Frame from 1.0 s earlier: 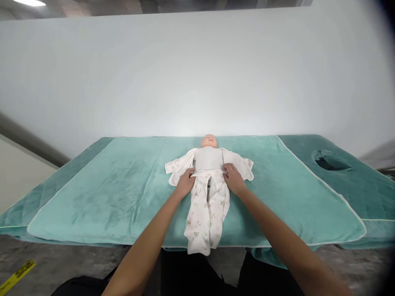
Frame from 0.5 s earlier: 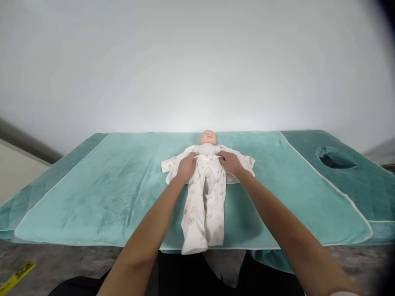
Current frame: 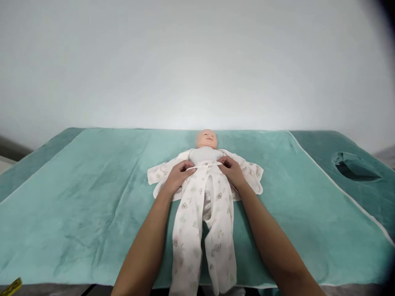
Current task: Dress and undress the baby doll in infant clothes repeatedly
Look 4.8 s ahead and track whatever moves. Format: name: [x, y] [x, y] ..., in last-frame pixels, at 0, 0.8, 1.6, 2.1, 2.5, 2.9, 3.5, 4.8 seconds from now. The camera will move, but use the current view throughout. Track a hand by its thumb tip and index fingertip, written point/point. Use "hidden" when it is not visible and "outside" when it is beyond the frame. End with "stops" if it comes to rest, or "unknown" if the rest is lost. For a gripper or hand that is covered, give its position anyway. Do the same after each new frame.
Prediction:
white patterned baby pants: [205, 218] [205, 217] [204, 215] [205, 224] [207, 222] [207, 215] [217, 223] [211, 213]
left hand: [195, 168]/[194, 169] [195, 174]/[197, 173] [191, 167]/[190, 167] [190, 189]/[195, 178] [191, 186]/[194, 175] [191, 179]/[184, 177] [190, 182]/[188, 176] [192, 154]/[190, 155]
right hand: [220, 168]/[219, 165] [213, 164]/[222, 169] [218, 158]/[224, 163] [226, 171]/[231, 179] [228, 183]/[226, 179] [229, 175]/[230, 175] [229, 171]/[234, 172] [223, 154]/[227, 156]

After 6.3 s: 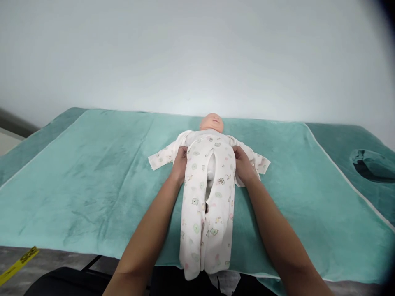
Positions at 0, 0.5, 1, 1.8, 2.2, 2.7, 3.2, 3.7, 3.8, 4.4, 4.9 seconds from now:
white patterned baby pants: [208, 200] [209, 198] [209, 199] [207, 198] [208, 204] [208, 200] [211, 209] [209, 210] [208, 212] [209, 199] [202, 192]
left hand: [198, 154]/[191, 153] [202, 157]/[196, 154] [198, 152]/[194, 154] [190, 149]/[191, 149] [184, 175]/[184, 176] [188, 273]/[186, 264] outside [206, 278]/[217, 270] outside/[219, 292] [187, 178]/[192, 169] [193, 180]/[199, 174]
right hand: [226, 157]/[231, 155] [225, 157]/[224, 152] [230, 155]/[227, 155] [232, 150]/[230, 147] [235, 181]/[231, 176] [203, 267]/[198, 264] outside/[197, 295] [224, 289]/[219, 294] outside [230, 187]/[225, 178] [223, 181]/[217, 178]

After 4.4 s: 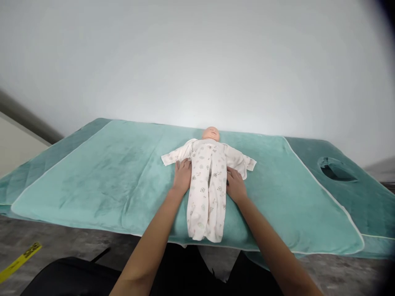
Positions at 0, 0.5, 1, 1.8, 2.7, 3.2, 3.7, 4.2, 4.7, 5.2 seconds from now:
white patterned baby pants: [208, 189] [203, 182] [216, 183] [212, 185] [221, 209] [224, 214] stops
white patterned baby shirt: [209, 157] [209, 156] [211, 156] [211, 157] [212, 165] [213, 167] [213, 169] [217, 168] [214, 169] [213, 170]
left hand: [192, 171]/[196, 166] [196, 173]/[201, 169] [198, 175]/[205, 171] [197, 174]/[201, 170] [189, 192]/[194, 194] [189, 198]/[190, 200] [188, 171]/[183, 171] [197, 168]/[194, 168] [204, 187]/[205, 180] [198, 196]/[197, 196]
right hand: [225, 178]/[221, 172] [219, 175]/[215, 173] [221, 172]/[215, 168] [218, 177]/[213, 175] [233, 196]/[228, 198] [234, 205]/[230, 208] [247, 178]/[249, 177] [261, 166]/[257, 167] [232, 167]/[229, 165] [212, 152]/[209, 149]

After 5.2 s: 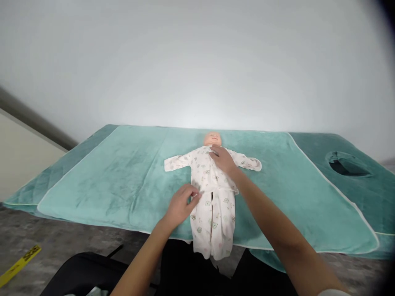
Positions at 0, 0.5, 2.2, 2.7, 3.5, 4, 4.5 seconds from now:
baby doll: [213, 139] [213, 139] [213, 139] [213, 139] [213, 131] stops
white patterned baby pants: [213, 210] [213, 210] [213, 210] [220, 217] [216, 194] [219, 197] [215, 195]
white patterned baby shirt: [212, 169] [211, 168] [213, 168] [214, 167] [216, 155] stops
left hand: [198, 194]/[197, 195] [193, 189]/[194, 195] [166, 171]/[168, 168] [203, 169]/[201, 167] [205, 186]/[199, 191] [211, 204]/[202, 214] [206, 149]/[206, 151]
right hand: [211, 152]/[209, 148] [222, 195]/[224, 177] [257, 168]/[254, 165] [231, 170]/[228, 165] [231, 177]/[231, 177] [236, 195]/[242, 204] [228, 149]/[230, 154]

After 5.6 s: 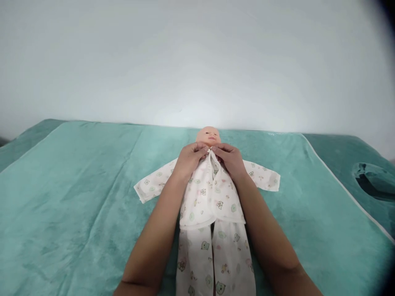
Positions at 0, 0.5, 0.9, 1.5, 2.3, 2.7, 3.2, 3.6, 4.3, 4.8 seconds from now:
left hand: [211, 148]/[210, 152] [211, 148]/[209, 147] [212, 148]/[209, 148] [212, 149]/[209, 144] [211, 153]/[209, 142] [208, 165]/[208, 167] [214, 164]/[211, 171] [213, 164]/[211, 168] [217, 161]/[211, 169] [210, 167]/[211, 162]
right hand: [213, 148]/[213, 151] [213, 148]/[211, 149] [213, 149]/[213, 150] [212, 157]/[211, 154] [211, 155]/[213, 150] [210, 167]/[220, 169] [214, 162]/[216, 164] [215, 162]/[216, 163] [212, 169]/[216, 161] [213, 169]/[217, 161]

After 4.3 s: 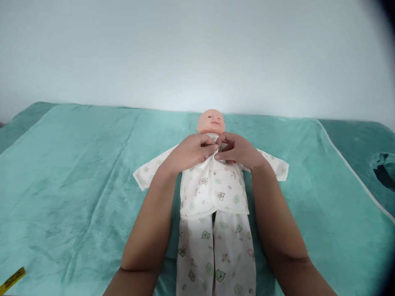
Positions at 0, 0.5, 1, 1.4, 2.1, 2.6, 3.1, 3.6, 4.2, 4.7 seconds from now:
left hand: [220, 149]/[214, 158] [212, 155]/[214, 149] [215, 153]/[213, 143] [212, 153]/[213, 146] [215, 153]/[215, 145] [215, 183]/[214, 183] [218, 174]/[215, 179] [220, 175]/[214, 176] [221, 173]/[218, 173] [220, 172]/[217, 171]
right hand: [215, 157]/[220, 149] [216, 158]/[220, 149] [217, 157]/[222, 149] [216, 156]/[220, 150] [217, 154]/[219, 149] [215, 184]/[231, 183] [223, 178]/[230, 184] [222, 176]/[224, 180] [222, 171]/[223, 177] [223, 173]/[221, 180]

